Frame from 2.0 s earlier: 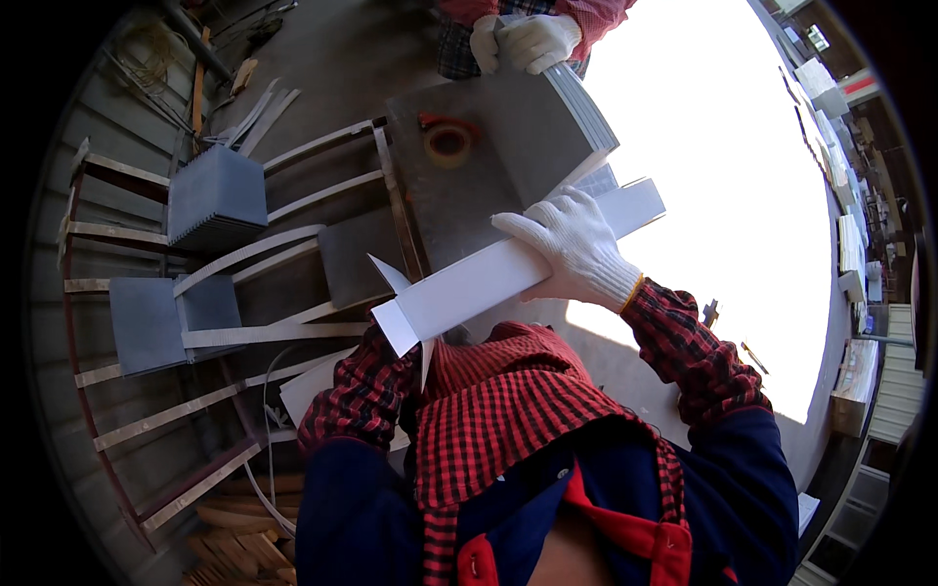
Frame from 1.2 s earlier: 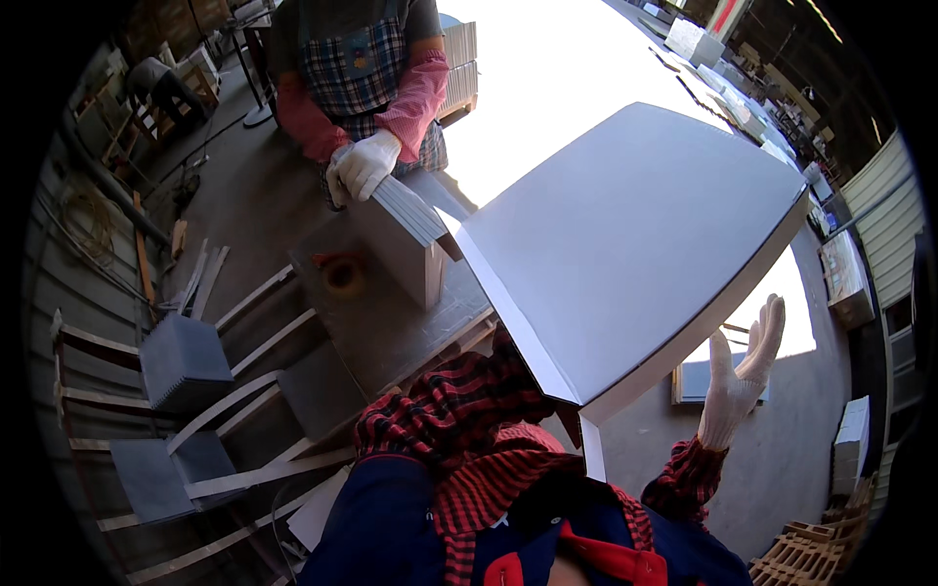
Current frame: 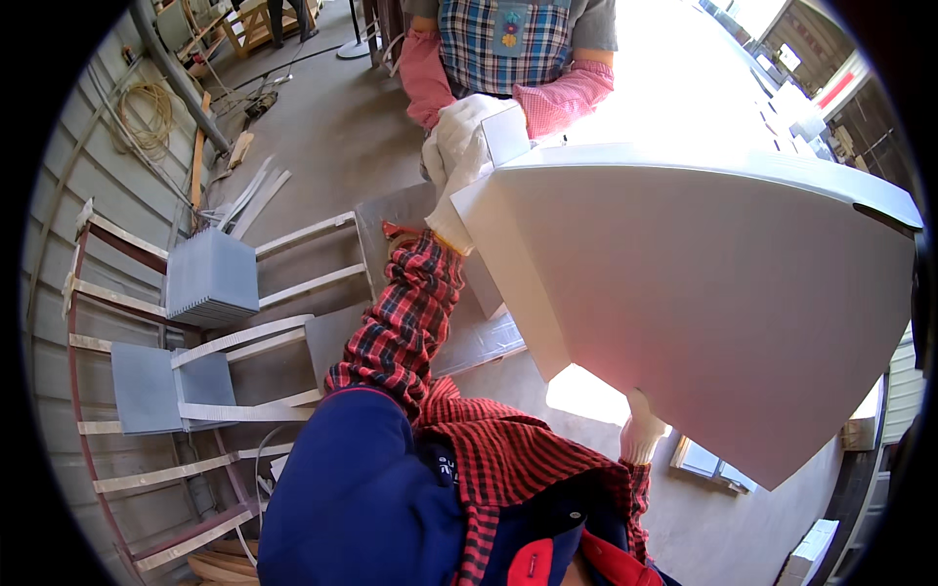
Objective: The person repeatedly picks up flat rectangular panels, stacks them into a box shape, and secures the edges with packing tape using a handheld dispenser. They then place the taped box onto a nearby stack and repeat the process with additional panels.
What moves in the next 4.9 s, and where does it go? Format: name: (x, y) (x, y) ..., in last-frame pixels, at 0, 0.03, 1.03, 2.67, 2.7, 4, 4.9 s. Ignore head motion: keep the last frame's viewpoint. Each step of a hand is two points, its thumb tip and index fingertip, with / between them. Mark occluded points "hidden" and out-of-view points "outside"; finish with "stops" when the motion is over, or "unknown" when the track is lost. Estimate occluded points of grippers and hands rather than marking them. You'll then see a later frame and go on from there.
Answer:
white cardboard box: (689, 300) (680, 297) (596, 176) (531, 204) (532, 204) (486, 217) (490, 232)
left hand: (507, 160)/(525, 161) (502, 153)/(520, 155) (463, 129)/(468, 121) (471, 49)/(461, 66) (474, 50)/(465, 66) (416, 256)/(426, 252) (469, 202)/(439, 158)
right hand: (626, 387)/(638, 379) (618, 385)/(631, 377) (545, 276)/(560, 269) (512, 291)/(535, 286) (511, 298)/(534, 290) (522, 265)/(524, 259) (541, 255)/(555, 233)

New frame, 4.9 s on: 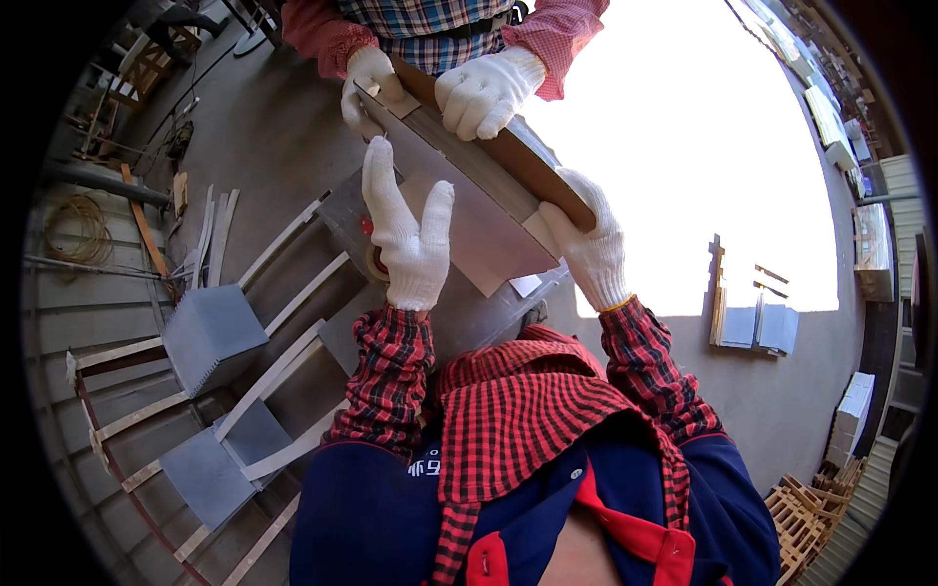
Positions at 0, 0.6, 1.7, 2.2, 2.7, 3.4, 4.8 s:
white cardboard box: (476, 190) (472, 210) (468, 208) (448, 189) stops
red packing tape dispenser: (377, 256) (377, 256) (377, 256) (383, 264) (389, 270) (526, 340) (455, 182)
left hand: (446, 185)/(387, 144) (440, 156)/(379, 143) (441, 310)/(440, 294) (385, 367)/(384, 348) (334, 415)/(341, 401) (449, 331)/(465, 292) (362, 80)/(354, 91)
right hand: (550, 211)/(559, 180) (579, 245)/(541, 182) (520, 303)/(490, 259) (399, 254)/(408, 223) (401, 262)/(407, 253) (556, 320)/(535, 273) (500, 226)/(496, 151)

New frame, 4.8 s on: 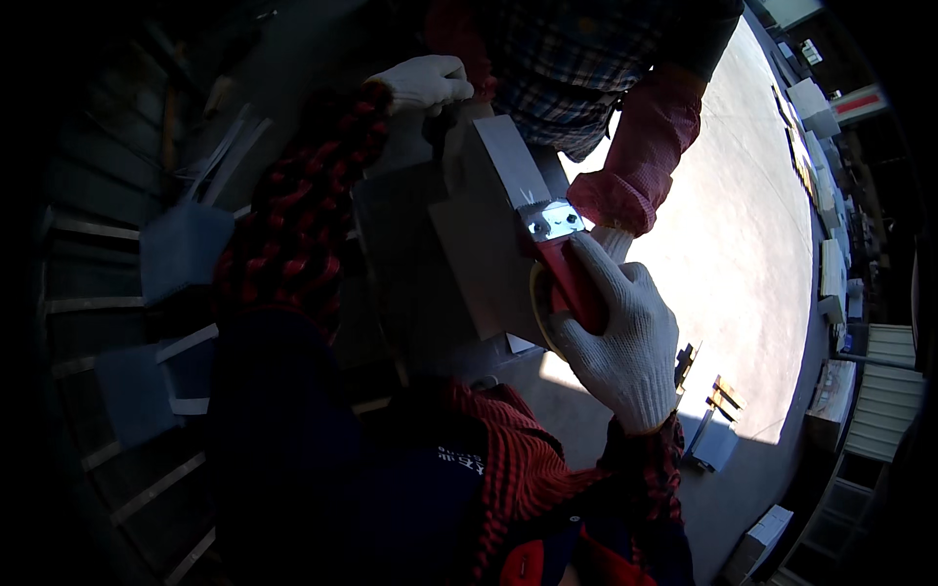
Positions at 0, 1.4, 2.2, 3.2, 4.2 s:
white cardboard box: (495, 220) (495, 220) (495, 220) (531, 252) (546, 234)
red packing tape dispenser: (561, 271) (576, 366) (573, 430) hidden (420, 341)
left hand: (473, 92)/(459, 97) (401, 238)/(413, 211) (526, 334)/(580, 283) (552, 341)/(576, 336) (508, 318)/(515, 297)
right hand: (564, 314)/(587, 244) (571, 405)/(595, 347) (569, 459)/(587, 422) (420, 340)/(424, 320) (605, 282)/(630, 221)

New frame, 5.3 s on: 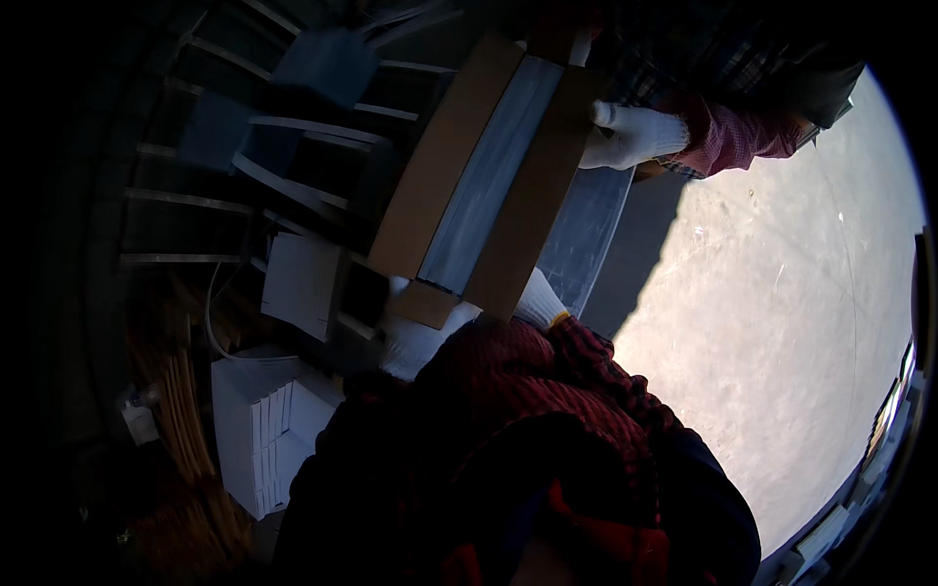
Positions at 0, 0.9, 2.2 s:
white cardboard box: (491, 183) (513, 195) (549, 189)
left hand: (459, 299)/(426, 254) (466, 282)/(476, 235) (488, 141)/(514, 135)
right hand: (493, 283)/(495, 272) (508, 257)/(512, 220) (445, 219)/(491, 165)

